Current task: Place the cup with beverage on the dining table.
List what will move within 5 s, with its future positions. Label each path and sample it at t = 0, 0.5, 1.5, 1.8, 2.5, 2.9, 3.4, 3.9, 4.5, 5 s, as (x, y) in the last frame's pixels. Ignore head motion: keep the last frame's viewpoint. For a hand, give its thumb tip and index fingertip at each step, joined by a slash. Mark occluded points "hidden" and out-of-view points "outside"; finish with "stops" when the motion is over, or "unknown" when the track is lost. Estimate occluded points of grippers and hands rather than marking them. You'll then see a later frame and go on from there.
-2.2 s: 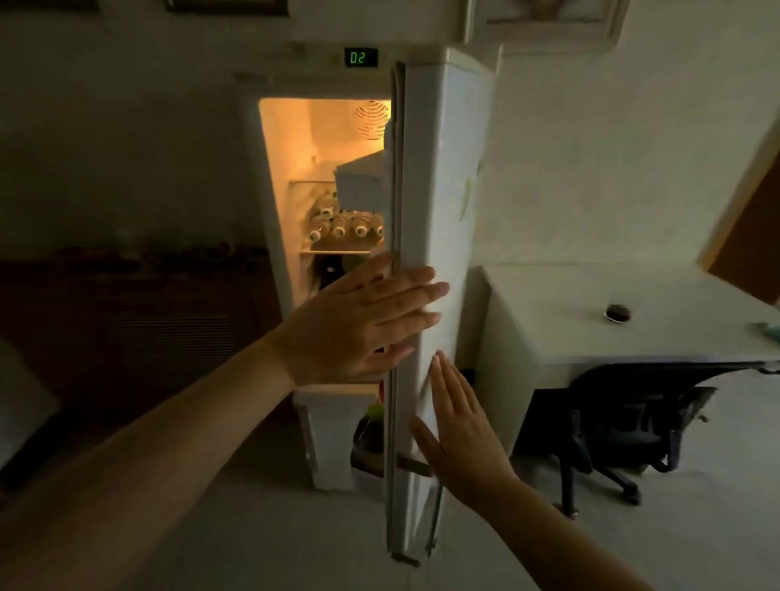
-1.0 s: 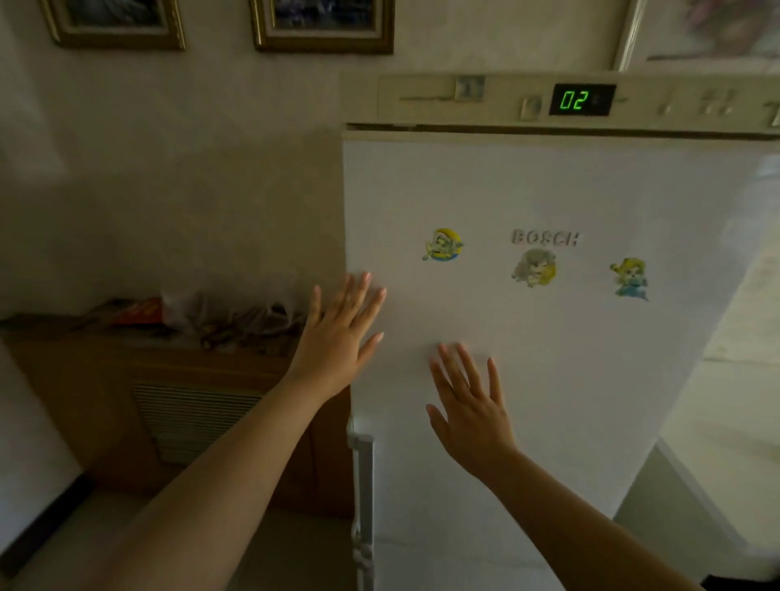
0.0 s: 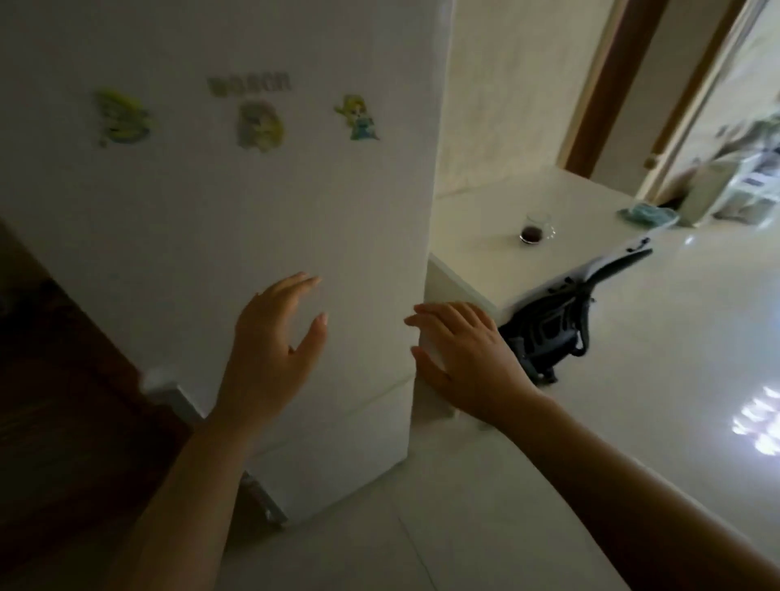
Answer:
glass cup with dark beverage: (534, 229) (534, 229) (534, 229) (534, 229) (534, 229) (539, 230) (543, 225) (565, 206) (599, 262) outside
left hand: (326, 312)/(317, 278) (632, 326)/(630, 307) (624, 215)/(616, 206) (595, 210)/(579, 202) (551, 233)/(523, 222) (553, 228)/(529, 220) (556, 227)/(537, 210) (586, 204)/(561, 192) (625, 254)/(601, 251) outside
right hand: (413, 348)/(409, 320) (719, 363)/(692, 344) (671, 225)/(662, 222) (632, 208)/(621, 204) (561, 230)/(548, 220) (556, 235)/(543, 218) (559, 229)/(544, 213) (580, 208)/(565, 192) (611, 252)/(594, 248) outside

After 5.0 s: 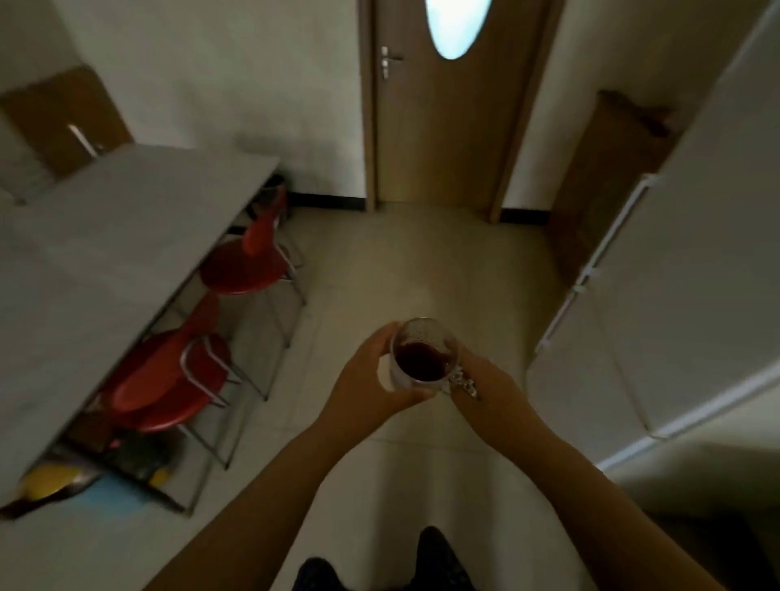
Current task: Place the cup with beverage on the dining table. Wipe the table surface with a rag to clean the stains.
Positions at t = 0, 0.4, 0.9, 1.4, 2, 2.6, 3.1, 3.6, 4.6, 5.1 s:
glass cup with dark beverage: (423, 355) (258, 273) (138, 246) (71, 259) (59, 279) (60, 287) (52, 268) (52, 268) hidden hidden
left hand: (438, 393)/(414, 325) (276, 289)/(237, 248) (163, 251)/(111, 234) (91, 259)/(51, 255) (79, 276)/(33, 276) (86, 287)/(32, 302) outside outside outside unknown
right hand: (444, 373)/(433, 345) (281, 282)/(261, 259) (165, 252)/(143, 240) (100, 257)/(74, 251) (92, 274)/(65, 274) (92, 281)/(63, 278) (15, 253)/outside outside unknown

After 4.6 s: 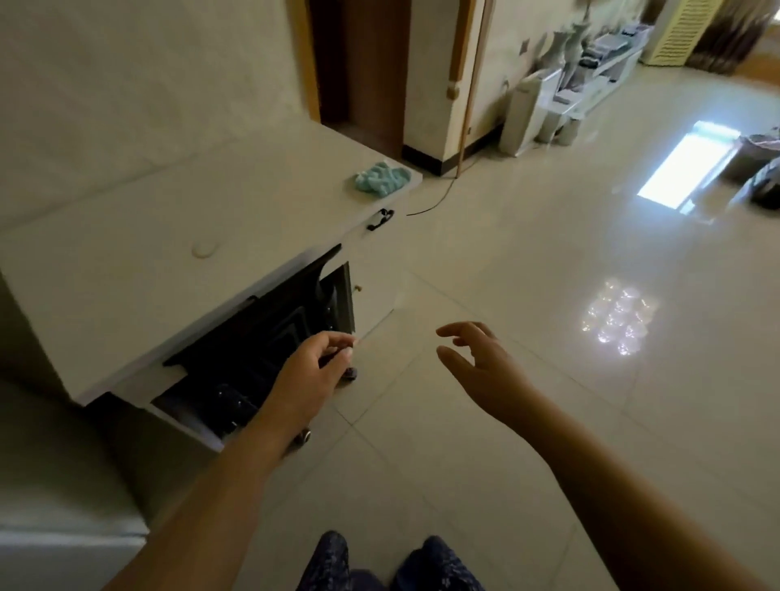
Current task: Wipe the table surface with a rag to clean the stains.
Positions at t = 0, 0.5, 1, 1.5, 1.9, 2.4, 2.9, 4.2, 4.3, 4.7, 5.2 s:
light blue rag: (381, 179) (381, 179) (381, 179) (376, 179) (374, 182) (332, 177) (242, 224) (234, 226) (201, 236) (114, 302) (254, 239)
left hand: (349, 347)/(358, 338) (307, 233)/(310, 230) (319, 172)/(322, 169) (335, 181)/(328, 179) (338, 193)/(326, 188) (296, 205)/(278, 203) (167, 288)/(130, 289) (129, 298)/(101, 307) (123, 300)/(97, 310) (79, 333)/(61, 345) (135, 324)/(118, 326)
right hand: (437, 345)/(435, 329) (358, 219)/(355, 214) (369, 166)/(370, 157) (373, 184)/(368, 170) (376, 182)/(369, 177) (342, 169)/(336, 166) (242, 215)/(242, 215) (209, 230)/(215, 219) (178, 241)/(182, 229) (102, 316)/(95, 306) (242, 249)/(242, 236)

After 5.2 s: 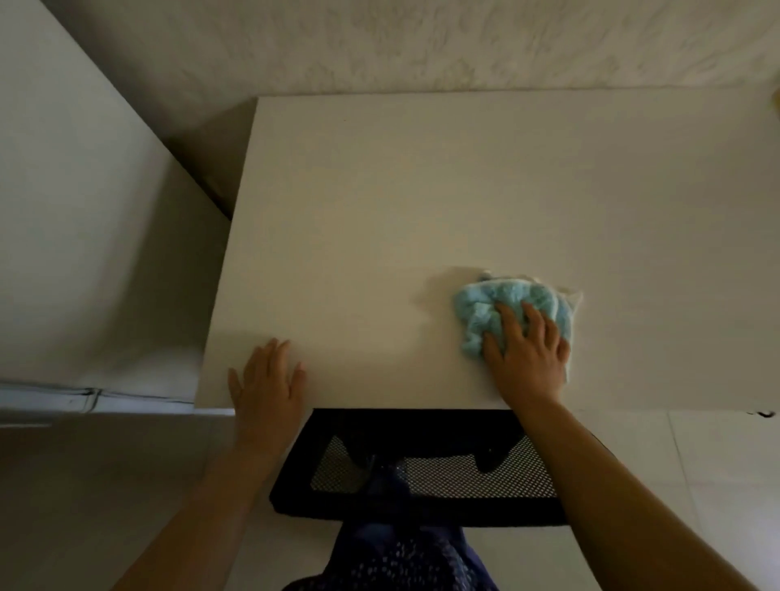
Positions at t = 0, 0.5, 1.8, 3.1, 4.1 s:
light blue rag: (516, 317) (402, 339) (531, 337) outside outside
left hand: (296, 366)/(285, 342) (248, 389)/(243, 362) (399, 354)/(400, 326) outside outside
right hand: (487, 336)/(503, 307) (366, 352)/(388, 322) (543, 361)/(549, 332) outside outside

